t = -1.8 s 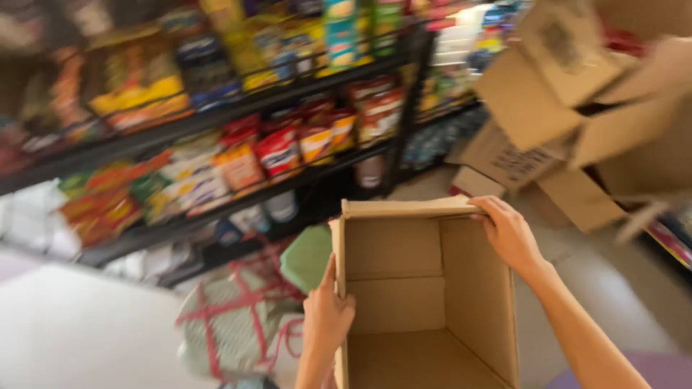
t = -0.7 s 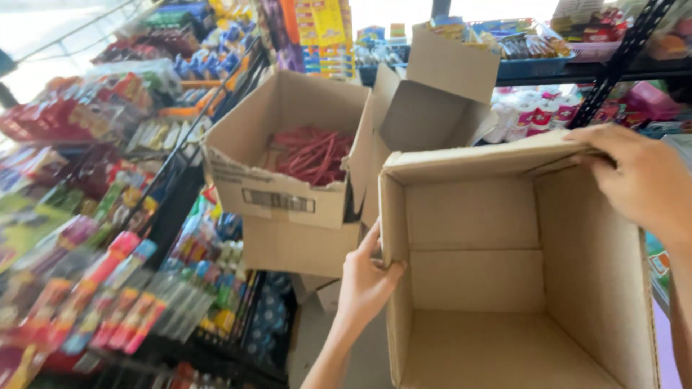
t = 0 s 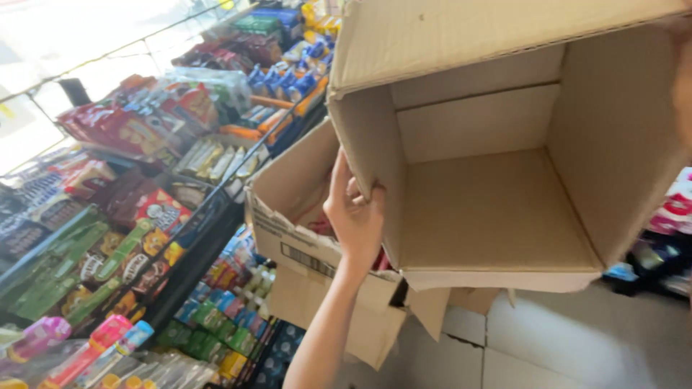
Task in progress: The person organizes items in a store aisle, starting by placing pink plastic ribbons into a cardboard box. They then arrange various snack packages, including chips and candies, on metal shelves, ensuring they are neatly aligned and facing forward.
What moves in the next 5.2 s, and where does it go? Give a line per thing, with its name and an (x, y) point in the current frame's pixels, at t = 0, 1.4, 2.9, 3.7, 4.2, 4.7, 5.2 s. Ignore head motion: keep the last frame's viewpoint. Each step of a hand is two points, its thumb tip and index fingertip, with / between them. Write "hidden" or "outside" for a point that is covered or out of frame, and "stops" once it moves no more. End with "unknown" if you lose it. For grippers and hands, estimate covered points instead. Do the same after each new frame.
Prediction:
small open cardboard box: (500, 146) (450, 142) (421, 192) (424, 177) stops
left hand: (375, 188)/(343, 145) (388, 127)/(370, 100) (403, 201)/(410, 191) (392, 339)/(384, 350) outside outside unknown
right hand: (655, 58)/(628, 38) (493, 27)/(482, 20) (460, 156)/(451, 139) (408, 268)/(397, 261) outside outside outside

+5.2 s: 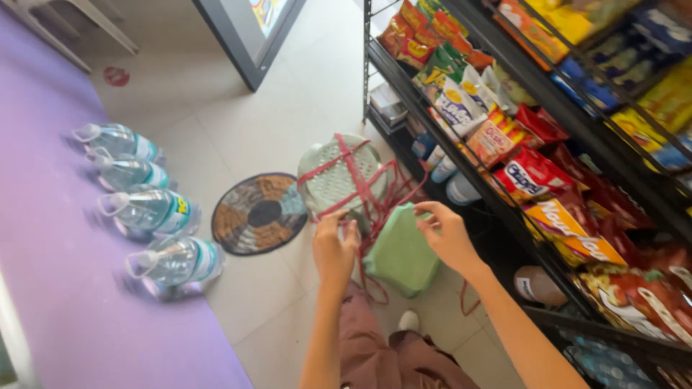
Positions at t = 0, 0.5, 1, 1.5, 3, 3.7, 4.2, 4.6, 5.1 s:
bundle of pink plastic ribbons: (355, 182) (355, 182) (367, 187) (376, 146) (635, 311) outside outside hidden hidden
left hand: (353, 223)/(344, 213) (347, 173)/(346, 156) (365, 192)/(354, 190) (379, 151)/(378, 163) (472, 276)/(480, 280) outside outside outside outside
right hand: (419, 223)/(416, 208) (368, 191)/(378, 174) (357, 212)/(367, 211) (387, 171)/(391, 166) outside outside outside unknown

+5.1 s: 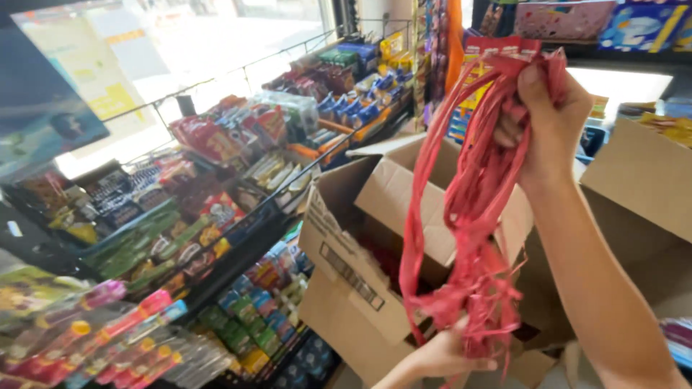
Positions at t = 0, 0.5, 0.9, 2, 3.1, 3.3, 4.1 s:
bundle of pink plastic ribbons: (478, 200) (474, 84) (476, 197) (474, 220) (468, 215) (465, 130) (465, 130)
left hand: (492, 368)/(493, 313) (422, 91)/(420, 90) (433, 210)/(421, 201) (422, 186)/(422, 165) (441, 174)/(430, 180) (442, 155)/(435, 150) (427, 66)/(422, 46)
right hand: (529, 70)/(521, 89) (526, 77)/(528, 61) (488, 188)/(474, 187) (493, 225)/(491, 224) (478, 198)/(453, 181) (461, 165)/(450, 151) (419, 43)/(425, 18)

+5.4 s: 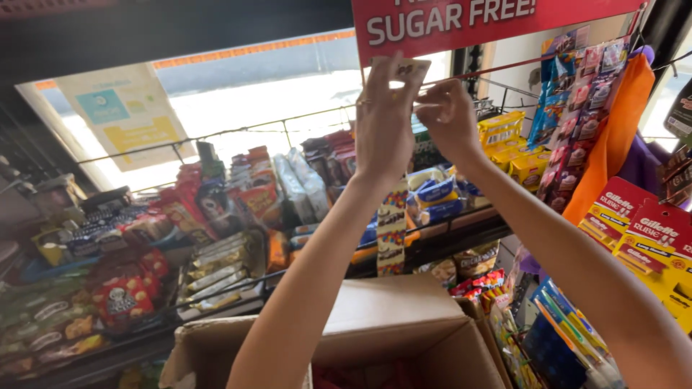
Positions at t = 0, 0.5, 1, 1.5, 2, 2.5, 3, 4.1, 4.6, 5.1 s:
blue Nips candy strip: (552, 92) (526, 95) (433, 120) (443, 120) (453, 119) (445, 111) (440, 116) (421, 110) (414, 109) (419, 120)
left hand: (393, 105)/(422, 65) (407, 122)/(416, 84) (404, 99)/(419, 73) (409, 79)/(428, 51) (409, 79)/(421, 66) (400, 58)/(409, 53) (402, 78)/(417, 69) (396, 84)/(415, 49) (394, 74)/(403, 41) (402, 55)/(400, 51)
right hand: (418, 112)/(430, 93) (521, 64)/(534, 44) (437, 96)/(429, 73) (442, 81)/(447, 77) (455, 93)/(456, 98) (448, 83)/(454, 75) (446, 70)/(443, 88) (443, 66)/(439, 63) (445, 68)/(443, 58) (425, 87)/(423, 86)

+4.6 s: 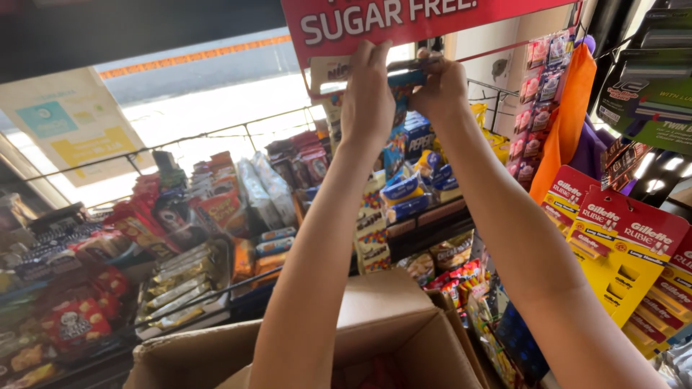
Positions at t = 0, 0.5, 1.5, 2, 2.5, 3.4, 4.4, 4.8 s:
blue Nips candy strip: (402, 113) (411, 126) (404, 135) (376, 120) stops
pink and lilac candy strips: (532, 121) (532, 121) (517, 153) (474, 162) (437, 185) (435, 177) (435, 165) (435, 165)
purple and red snack strip: hidden hidden hidden (536, 113) (536, 113) (523, 123) (479, 144) (469, 130)
left hand: (378, 77)/(386, 41) (387, 57)/(383, 52) (390, 83)/(395, 72) (427, 137)/(437, 116) (417, 116)/(430, 87) (414, 123)/(433, 94) (415, 139)/(431, 100) (369, 187)/(371, 178)
right hand: (428, 68)/(425, 57) (411, 89)/(409, 88) (510, 79)/(528, 65) (447, 116)/(450, 121) (432, 121)/(440, 115) (508, 82)/(551, 44) (461, 96)/(474, 93) (421, 155)/(419, 148)

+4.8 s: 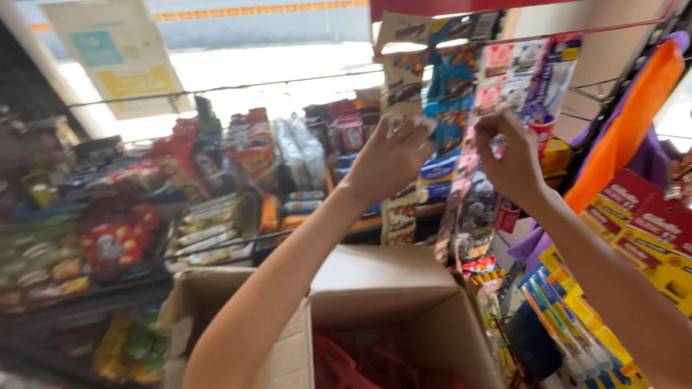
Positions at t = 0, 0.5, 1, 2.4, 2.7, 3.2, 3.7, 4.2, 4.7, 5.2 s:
left hand: (419, 156)/(423, 147) (338, 337)/(355, 309) outside outside outside outside outside outside outside outside
right hand: (480, 136)/(480, 128) (395, 321)/(372, 289) outside/(200, 360) outside outside outside outside outside outside outside

